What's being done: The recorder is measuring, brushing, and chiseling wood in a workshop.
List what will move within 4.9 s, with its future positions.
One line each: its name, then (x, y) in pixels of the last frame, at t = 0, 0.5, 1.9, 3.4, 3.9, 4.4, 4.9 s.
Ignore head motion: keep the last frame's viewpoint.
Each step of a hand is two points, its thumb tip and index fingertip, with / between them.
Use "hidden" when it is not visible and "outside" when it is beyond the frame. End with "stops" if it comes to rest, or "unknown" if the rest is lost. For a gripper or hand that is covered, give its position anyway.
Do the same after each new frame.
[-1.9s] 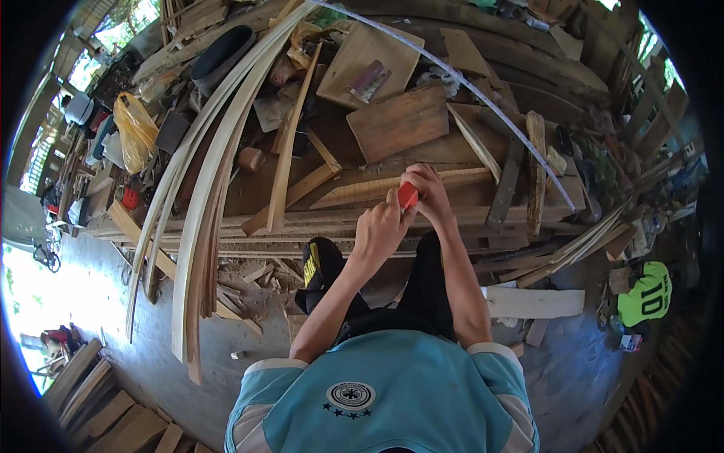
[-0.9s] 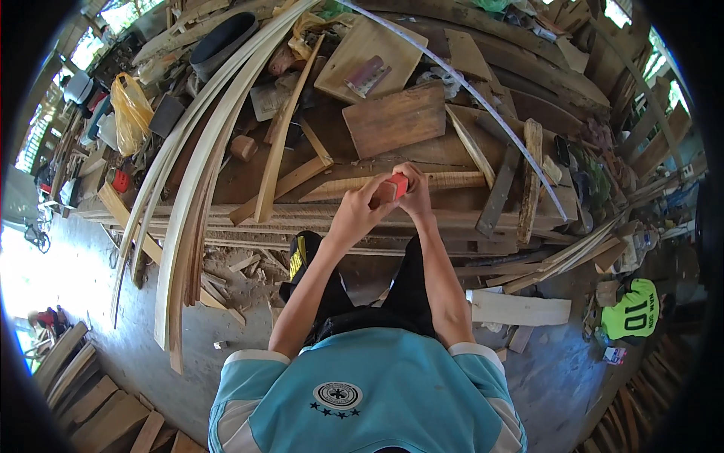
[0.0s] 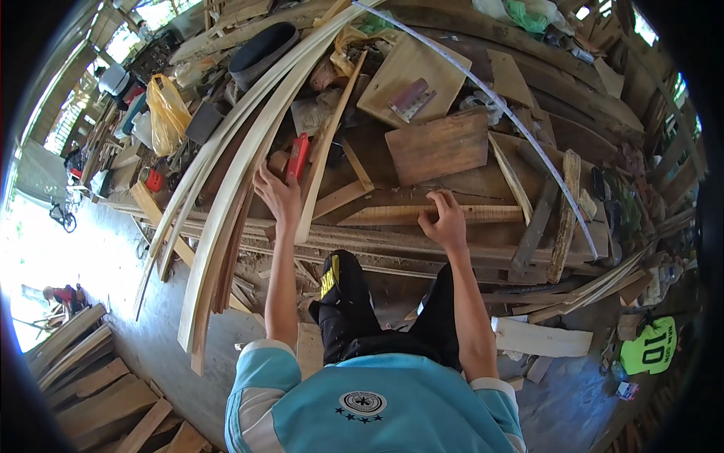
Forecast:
large wooden-handled chisel: hidden hidden (299, 146) (313, 176) (347, 169) (390, 169) (387, 173)
straight narrow wooden slat: (325, 145) (324, 110) (273, 147) stops
left hand: (290, 170)/(280, 162) (338, 130)/(328, 120) (318, 184)/(297, 177) (343, 168)/(335, 173) (374, 174)/(362, 176) (408, 183)/(396, 182) (410, 187)/(397, 184)
right hand: (425, 213)/(430, 196) (423, 214)/(430, 203) (409, 219)/(425, 203) (408, 215)/(425, 199) (406, 216)/(424, 199) (407, 215)/(424, 198) (460, 242)/(475, 221)

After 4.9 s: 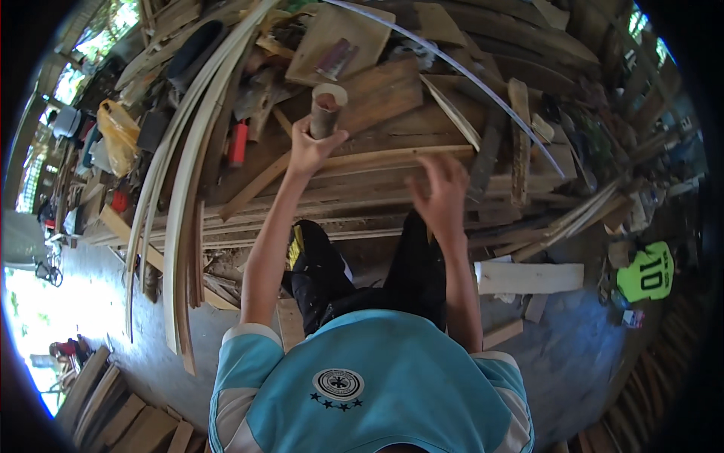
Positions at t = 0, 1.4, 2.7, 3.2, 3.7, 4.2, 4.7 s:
large wooden-handled chisel: (322, 125) (322, 119) (382, 157) (370, 162) (362, 176) (348, 172) (340, 174)
rough wooden club mallet: (520, 140) (449, 183) (541, 234) (534, 260) (513, 282) (415, 191) (442, 196)
left hand: (347, 134)/(334, 134) (345, 130)/(337, 125) (390, 169)/(380, 155) (376, 177)/(370, 163) (370, 191)/(359, 176) (357, 188)/(349, 173) (347, 186)/(338, 173)
right hand: (413, 181)/(423, 157) (434, 264)/(445, 231) (440, 273)/(455, 252) (438, 280)/(456, 252) (425, 278)/(436, 265) stops

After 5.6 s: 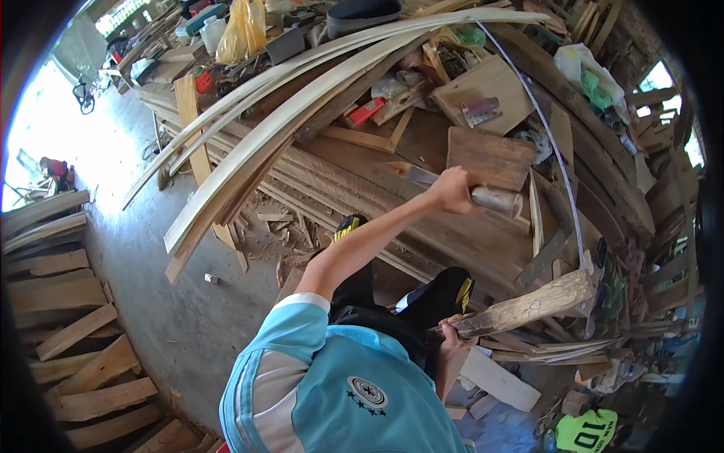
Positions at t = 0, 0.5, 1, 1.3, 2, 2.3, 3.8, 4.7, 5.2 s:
large wooden-handled chisel: (473, 194) (415, 97) (411, 106) (420, 110) (443, 137) (434, 133) (436, 120) (459, 152) (444, 144)
rough wooden club mallet: (526, 308) (514, 290) (494, 274) (493, 271) (551, 198) (509, 195) (501, 201) (584, 252) (551, 273)
left hand: (477, 207)/(477, 193) (439, 108)/(430, 109) (430, 120)/(422, 119) (436, 125)/(429, 125) (455, 146)/(443, 147) (452, 145)/(440, 148) (453, 138)/(446, 138) (471, 164)/(468, 152) (459, 152)/(460, 141)
right hand: (447, 324)/(456, 322) (438, 322)/(449, 317) (430, 318)/(435, 318) (430, 318)/(436, 317) (488, 285)/(530, 252) (479, 273)/(510, 237) (466, 293)/(488, 268) (521, 291)/(546, 277) (503, 295)/(517, 290)

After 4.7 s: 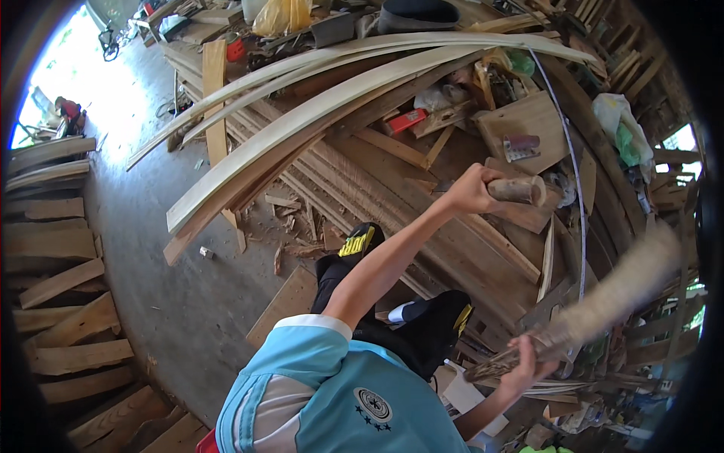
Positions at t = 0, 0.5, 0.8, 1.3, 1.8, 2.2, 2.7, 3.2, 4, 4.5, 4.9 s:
large wooden-handled chisel: (496, 189) (484, 178) (476, 161) (487, 178) (501, 205) (502, 199) (508, 197) (502, 190) (453, 130) (493, 144) (503, 160)
rough wooden club mallet: (588, 315) (552, 323) (587, 366) (520, 316) (575, 354) (580, 341) (565, 277) (550, 270) (504, 307) (465, 298) (465, 297)
left hand: (505, 204)/(504, 191) (497, 191)/(500, 180) (489, 180)/(481, 174) (501, 194)/(491, 189) (506, 214)/(505, 202) (506, 210)/(504, 197) (506, 206)/(507, 194) (509, 207)/(505, 193) (471, 158)/(463, 149) (503, 165)/(492, 155) (510, 184)/(501, 173)
right hand: (524, 339)/(548, 328) (503, 336)/(517, 332) (518, 357)/(539, 352) (455, 350)/(481, 339) (502, 331)/(526, 323) (518, 340)/(529, 333) (540, 333)/(565, 301) (517, 342)/(538, 302) (471, 347)/(483, 332) (438, 334)/(453, 323) (439, 336)/(459, 322)

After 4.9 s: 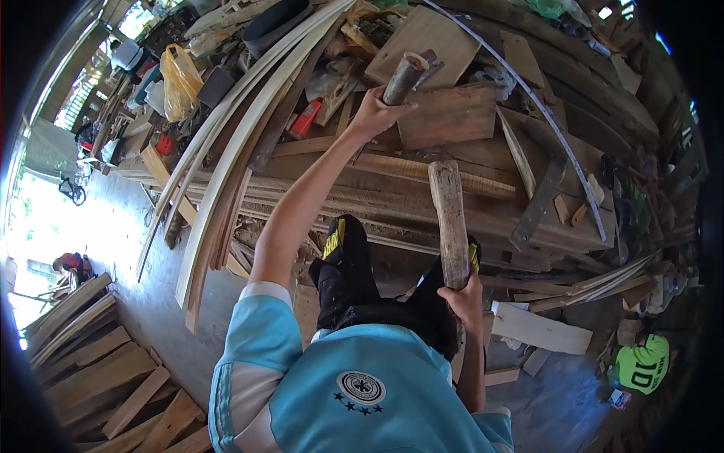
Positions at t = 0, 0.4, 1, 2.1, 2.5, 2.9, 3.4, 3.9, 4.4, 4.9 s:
large wooden-handled chisel: (395, 93) (398, 104) (401, 105) (397, 132) (404, 134) (405, 140) (411, 160) (406, 163) (381, 113) (337, 124)
rough wooden club mallet: (452, 238) (535, 146) (569, 149) (475, 185) (466, 188) (532, 202) (552, 230) (480, 185) (474, 175) (474, 173)
left hand: (415, 109)/(403, 106) (416, 119)/(406, 117) (417, 121)/(407, 118) (408, 145)/(412, 134) (410, 150)/(414, 140) (408, 154)/(411, 146) (413, 175)/(410, 160) (410, 172)/(410, 158) (400, 136)/(391, 129) (363, 136)/(351, 136)
right hand: (445, 288)/(461, 265) (510, 232)/(540, 180) (533, 203)/(545, 153) (465, 226)/(484, 191) (460, 237)/(491, 205) (470, 243)/(489, 219) (487, 255)/(510, 231) (461, 216)/(482, 192) (461, 191)/(476, 176) (462, 186)/(475, 174)

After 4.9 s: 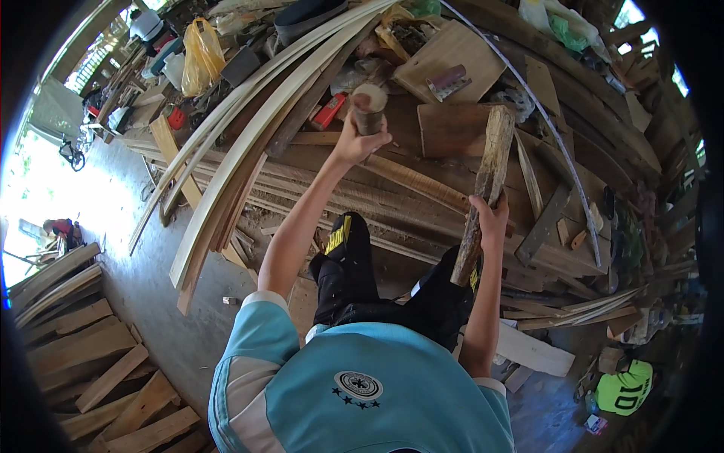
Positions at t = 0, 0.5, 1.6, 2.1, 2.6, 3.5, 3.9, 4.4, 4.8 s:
large wooden-handled chisel: (366, 120) (392, 117) (439, 173) (424, 172) (415, 171) (402, 165) (413, 161) (437, 160) (384, 127)
rough wooden club mallet: (486, 187) (483, 189) (501, 230) (475, 220) (469, 223) (458, 224) (516, 162) (503, 147) (503, 147)
left hand: (390, 136)/(379, 135) (402, 131)/(394, 131) (435, 182)/(432, 170) (425, 182)/(423, 171) (414, 177)/(413, 165) (404, 172)/(406, 157) (416, 170)/(414, 157) (437, 169)/(434, 157) (396, 138)/(394, 135)
right hand: (474, 198)/(486, 188) (471, 196)/(484, 186) (470, 292)/(499, 263) (461, 282)/(474, 259) (456, 270)/(460, 254) (458, 264)/(451, 252) (509, 178)/(524, 174) (461, 154)/(473, 133) (430, 166)/(434, 163)

